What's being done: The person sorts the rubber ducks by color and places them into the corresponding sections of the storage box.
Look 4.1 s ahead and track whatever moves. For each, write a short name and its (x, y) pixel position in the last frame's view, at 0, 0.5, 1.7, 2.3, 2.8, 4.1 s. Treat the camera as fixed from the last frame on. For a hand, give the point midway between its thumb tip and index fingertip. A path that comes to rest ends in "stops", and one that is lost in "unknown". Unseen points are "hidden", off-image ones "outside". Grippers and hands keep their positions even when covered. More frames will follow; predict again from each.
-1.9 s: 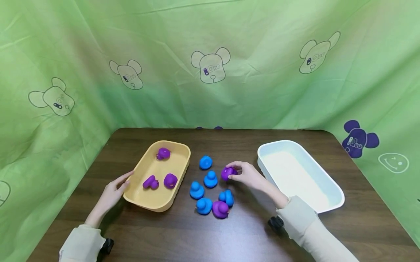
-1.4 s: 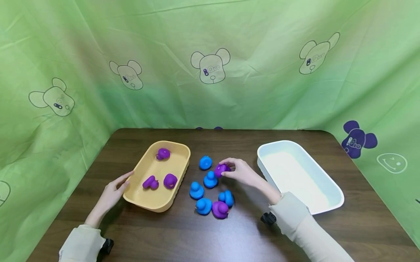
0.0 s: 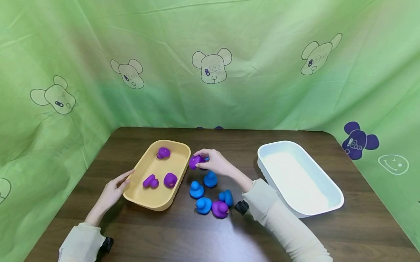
purple rubber duck: (196, 162) (187, 159) (176, 159) (181, 160) (175, 163) (175, 163)
right hand: (206, 160) (197, 158) (187, 157) (189, 158) (195, 163) (216, 180)

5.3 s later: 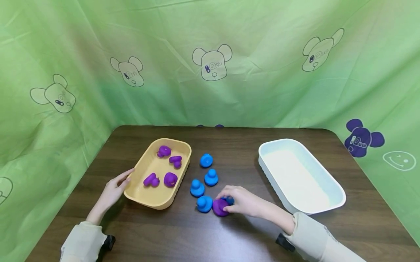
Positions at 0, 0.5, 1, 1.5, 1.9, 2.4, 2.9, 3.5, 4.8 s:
purple rubber duck: (220, 207) (221, 208) (221, 208) (221, 208) (221, 207) (220, 208) (218, 205) (212, 197) (189, 186)
right hand: (231, 205) (233, 208) (233, 208) (233, 209) (233, 208) (232, 207) (230, 204) (224, 196) (202, 183)

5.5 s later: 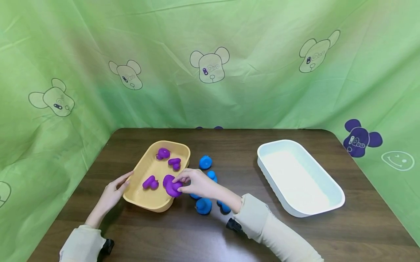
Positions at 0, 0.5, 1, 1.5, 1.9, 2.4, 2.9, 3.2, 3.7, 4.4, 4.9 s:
purple rubber duck: (174, 188) (166, 188) (160, 190) (159, 192) (161, 197) stops
left hand: (143, 177) (143, 177) (143, 177) (143, 177) (142, 177) (144, 177) (145, 172) (153, 172) (175, 177) (201, 187) (209, 196)
right hand: (187, 185) (179, 186) (173, 188) (170, 189) (173, 188) (183, 188) (205, 180) (222, 175) (253, 169) (294, 163) (322, 162)

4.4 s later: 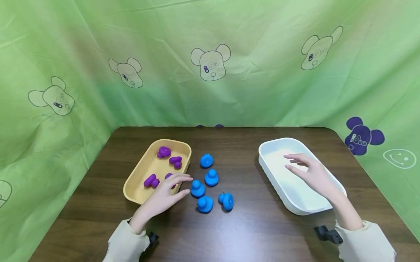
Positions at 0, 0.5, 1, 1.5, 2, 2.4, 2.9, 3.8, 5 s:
blue rubber duck: (205, 204) (205, 204) (205, 204) (205, 204) (206, 205) (206, 205) (206, 205) (211, 197) (238, 186)
left hand: (202, 186) (211, 194) (214, 200) (215, 202) (215, 202) (215, 203) (216, 204) (222, 196) (248, 185)
right hand: (296, 161) (324, 160) (334, 163) (336, 167) (337, 169) stops

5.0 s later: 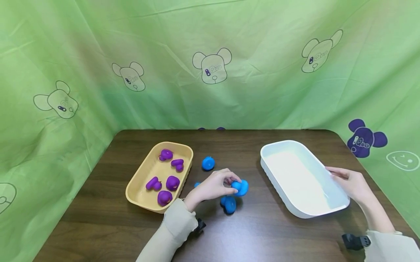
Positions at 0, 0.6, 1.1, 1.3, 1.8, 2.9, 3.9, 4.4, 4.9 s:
blue rubber duck: (240, 188) (252, 178) (260, 167) (265, 164) (269, 157) (276, 155) (277, 167) stops
left hand: (250, 187) (262, 177) (270, 166) (275, 163) (279, 157) (286, 154) (279, 162) (274, 171) (268, 181)

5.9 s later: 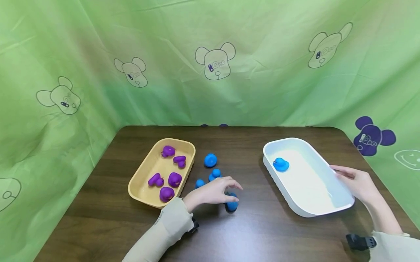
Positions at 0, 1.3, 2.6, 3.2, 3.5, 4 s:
blue rubber duck: (232, 202) (231, 201) (233, 199) (238, 194) (242, 191) (249, 186)
left hand: (251, 195) (244, 200) (246, 198) (252, 193) (256, 189) (263, 184)

